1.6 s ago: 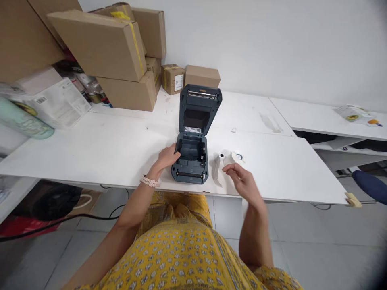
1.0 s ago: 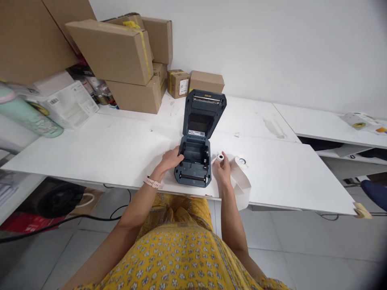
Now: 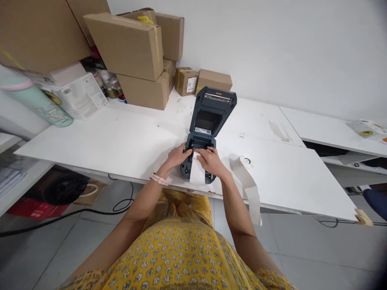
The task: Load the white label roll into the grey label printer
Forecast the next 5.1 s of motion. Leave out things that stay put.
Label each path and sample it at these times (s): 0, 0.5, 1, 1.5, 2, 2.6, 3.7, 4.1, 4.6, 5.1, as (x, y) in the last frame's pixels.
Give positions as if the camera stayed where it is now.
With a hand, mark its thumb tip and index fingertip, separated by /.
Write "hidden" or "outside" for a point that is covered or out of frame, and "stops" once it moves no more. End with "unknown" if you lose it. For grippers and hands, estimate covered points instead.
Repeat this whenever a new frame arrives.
left hand: (191, 150)/(189, 145) (191, 150)/(187, 144) (198, 156)/(205, 149) (198, 155)/(204, 152) (202, 157)/(203, 155) (200, 158)/(204, 154) (203, 165)/(205, 154) (204, 165)/(205, 154) (204, 165)/(204, 153) (199, 166)/(206, 153)
right hand: (199, 156)/(192, 151) (200, 156)/(192, 151) (203, 157)/(193, 155) (212, 152)/(208, 145) (208, 156)/(205, 147) (205, 158)/(209, 142) (207, 158)/(210, 143) (207, 158)/(209, 143) (205, 158)/(209, 143) (201, 161)/(208, 142)

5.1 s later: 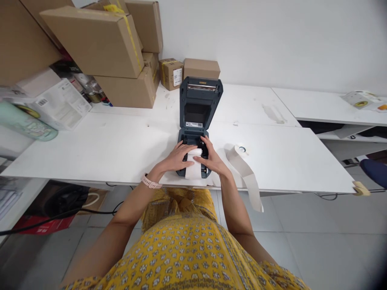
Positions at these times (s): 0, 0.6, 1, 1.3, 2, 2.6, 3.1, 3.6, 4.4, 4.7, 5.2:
grey label printer: (195, 138) (195, 138) (195, 138) (195, 138) (193, 147) (194, 151) (194, 150) (194, 150) (195, 148) (194, 141) (195, 138)
left hand: (193, 162)/(199, 148) (193, 163)/(199, 148) (194, 162)/(199, 149) (195, 167)/(199, 150) (167, 163)/(170, 150) (187, 159)/(182, 147) (191, 181)/(192, 191) (199, 184)/(198, 197) (169, 149)/(176, 141) (177, 140)/(175, 133) (184, 146)/(180, 138)
right hand: (194, 157)/(200, 136) (193, 158)/(198, 136) (192, 159)/(198, 136) (202, 150)/(206, 133) (223, 128)/(210, 125) (203, 160)/(213, 147) (204, 160)/(212, 147) (204, 162)/(212, 147) (217, 157)/(215, 140) (222, 109)/(228, 88) (194, 134)/(190, 134)

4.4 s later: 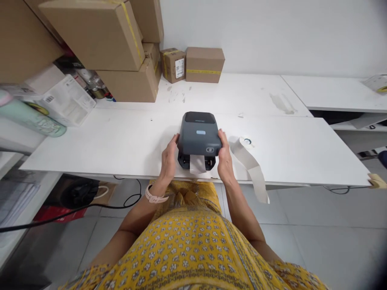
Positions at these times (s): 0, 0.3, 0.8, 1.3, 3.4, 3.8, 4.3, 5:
grey label printer: (198, 141) (197, 134) stops
small white paper roll: (197, 146) (197, 146) (197, 146) (197, 144) hidden (222, 155) stops
large white label roll: (246, 144) (246, 144) (246, 144) (246, 144) (221, 127) (196, 134) (195, 138) (197, 139)
left hand: (172, 142)/(179, 134) (180, 133)/(178, 127) (187, 140)/(183, 132) (181, 141)/(183, 139) stops
right hand: (221, 149)/(218, 131) (226, 98)/(232, 76) (197, 127)/(193, 126) (194, 146)/(189, 141) (212, 142)/(210, 123) (196, 144)/(194, 128) (193, 146)/(191, 132) (188, 169)/(186, 155)

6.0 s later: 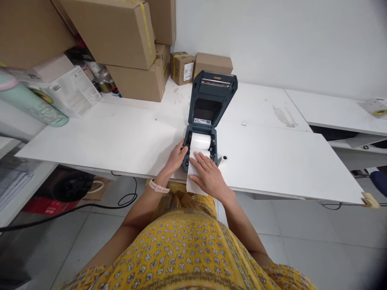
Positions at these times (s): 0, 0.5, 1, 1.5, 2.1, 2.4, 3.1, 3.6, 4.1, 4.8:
grey label printer: (203, 135) (203, 135) (201, 146) (200, 147) (200, 147) (200, 146) (200, 147) (201, 147) (204, 142) (202, 132)
left hand: (189, 146)/(189, 138) (194, 158)/(188, 142) (176, 148)/(174, 138) (191, 153)/(187, 142) (190, 171)/(184, 167) (199, 181)/(198, 183) (176, 173)/(176, 174) (196, 168)/(182, 144) (186, 151)/(185, 135) (188, 145)/(186, 135)
right hand: (190, 176)/(189, 159) (254, 80)/(237, 75) (219, 158)/(209, 148) (212, 163)/(204, 152) (212, 165)/(206, 151) (212, 165)/(205, 152) (201, 160)/(201, 156) (215, 166)/(219, 151) (223, 158)/(224, 139) (231, 81)/(233, 67)

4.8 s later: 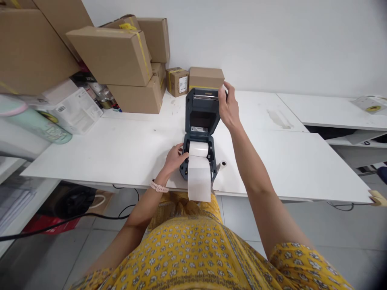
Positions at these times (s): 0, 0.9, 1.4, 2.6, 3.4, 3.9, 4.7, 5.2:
small white paper roll: (222, 166) (222, 166) (222, 166) (227, 164) (199, 156) stops
large white label roll: (198, 149) (198, 148) (255, 147) (255, 160) stops
left hand: (187, 154)/(184, 144) (186, 153)/(187, 145) (185, 154)/(187, 146) (185, 154)/(187, 146) (187, 153)/(186, 144) (190, 153)/(189, 146) (194, 159)/(195, 153) (200, 171)/(203, 165)
right hand: (221, 93)/(222, 80) (195, 156)/(191, 140) (251, 162)/(253, 137) (228, 165)/(223, 162) (200, 156)/(195, 152) (196, 164)/(194, 160) (195, 167)/(193, 160) (198, 170)/(193, 160)

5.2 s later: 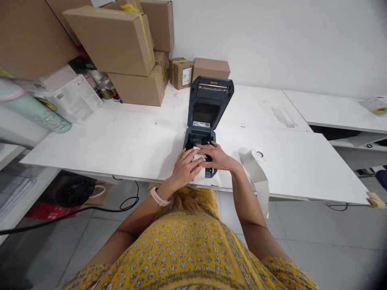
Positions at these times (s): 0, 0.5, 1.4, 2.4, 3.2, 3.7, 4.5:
grey label printer: (202, 137) (202, 141) (201, 149) (201, 150) (202, 148) (202, 139) (202, 137)
left hand: (201, 166)/(204, 160) (201, 183)/(204, 177) (192, 157)/(189, 148) (204, 178)/(204, 189) (180, 152)/(183, 144) (186, 144)/(184, 138) (190, 146)/(188, 142)

